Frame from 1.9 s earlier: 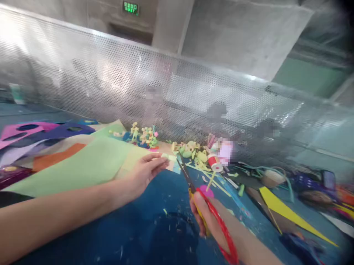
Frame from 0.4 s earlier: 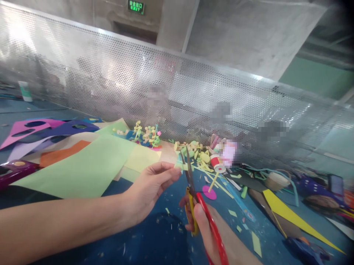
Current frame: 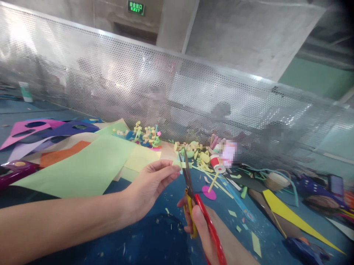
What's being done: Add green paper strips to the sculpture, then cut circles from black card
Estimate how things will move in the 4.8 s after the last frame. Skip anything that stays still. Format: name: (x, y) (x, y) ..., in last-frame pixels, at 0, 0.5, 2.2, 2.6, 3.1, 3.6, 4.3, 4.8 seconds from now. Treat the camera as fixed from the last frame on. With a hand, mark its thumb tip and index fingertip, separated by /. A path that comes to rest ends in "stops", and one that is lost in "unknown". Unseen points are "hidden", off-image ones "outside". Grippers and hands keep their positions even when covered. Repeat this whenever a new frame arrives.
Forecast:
red and yellow scissors: (195, 202) (196, 203) (255, 203) (247, 202) stops
small folded green paper strip: (179, 164) (182, 169) (181, 175) (182, 186) (184, 194) stops
left hand: (181, 168)/(177, 167) (182, 171)/(178, 173) (182, 176)/(182, 177) (184, 184)/(186, 186) (186, 193)/(191, 195) stops
right hand: (194, 206)/(180, 214) (193, 207)/(180, 213) (246, 197)/(256, 202) (203, 189)/(202, 185) (188, 204)/(184, 204) (190, 195)/(189, 198) stops

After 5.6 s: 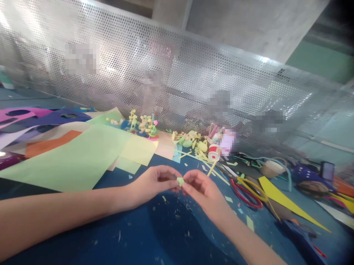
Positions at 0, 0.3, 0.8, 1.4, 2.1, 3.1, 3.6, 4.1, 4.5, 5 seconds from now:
right hand: (183, 183)/(185, 181) (184, 182)/(186, 182) (181, 188)/(181, 183) (184, 183)/(186, 183) (184, 185)/(186, 180) (185, 188)/(187, 181) (185, 185)/(182, 182) (184, 189)/(181, 180) (185, 190)/(180, 182) (186, 185)/(183, 180)

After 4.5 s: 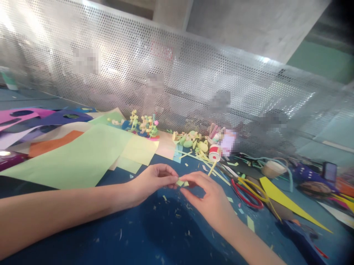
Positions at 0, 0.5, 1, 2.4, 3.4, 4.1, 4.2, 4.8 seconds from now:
left hand: (180, 178)/(177, 179) (179, 178)/(178, 177) (180, 181)/(179, 178) (176, 186)/(187, 187) (183, 187)/(188, 183) (182, 191)/(188, 185) (181, 191)/(187, 185) (180, 186)/(186, 183)
right hand: (185, 189)/(180, 181) (186, 184)/(183, 180) (184, 185)/(182, 180) (186, 189)/(190, 184) (191, 185)/(192, 186) stops

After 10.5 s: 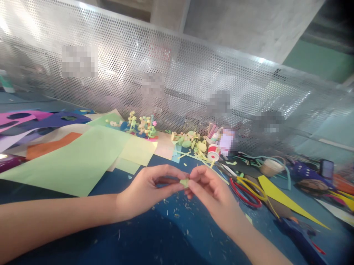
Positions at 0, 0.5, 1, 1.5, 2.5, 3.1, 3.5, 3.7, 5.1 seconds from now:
small folded green paper strip: (185, 183) (184, 183) (181, 184) (176, 180) (178, 187) (176, 186) (176, 185) stops
left hand: (182, 187)/(187, 179) (181, 188)/(187, 181) (181, 188)/(186, 181) (177, 182)/(177, 179) (177, 189)/(179, 188) (177, 185)/(176, 185) (177, 186)/(177, 184) (177, 183)/(176, 180) (176, 186)/(176, 182)
right hand: (189, 181)/(192, 181) (187, 182)/(193, 180) (183, 183)/(190, 183) (179, 183)/(177, 180) (177, 189)/(185, 196) (178, 186)/(179, 194) (177, 187)/(178, 194) (181, 182)/(177, 190) (178, 186)/(179, 186)

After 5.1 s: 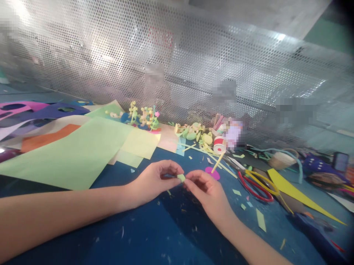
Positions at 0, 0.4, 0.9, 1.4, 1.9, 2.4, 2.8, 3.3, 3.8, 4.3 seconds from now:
right hand: (185, 181)/(186, 181) (185, 183)/(185, 182) (187, 178)/(188, 180) (190, 181)/(187, 180) (190, 180)/(189, 179) (188, 183)/(188, 182) (187, 182)/(188, 183) (186, 181)/(187, 184) (185, 183)/(189, 189) (185, 181)/(183, 182)

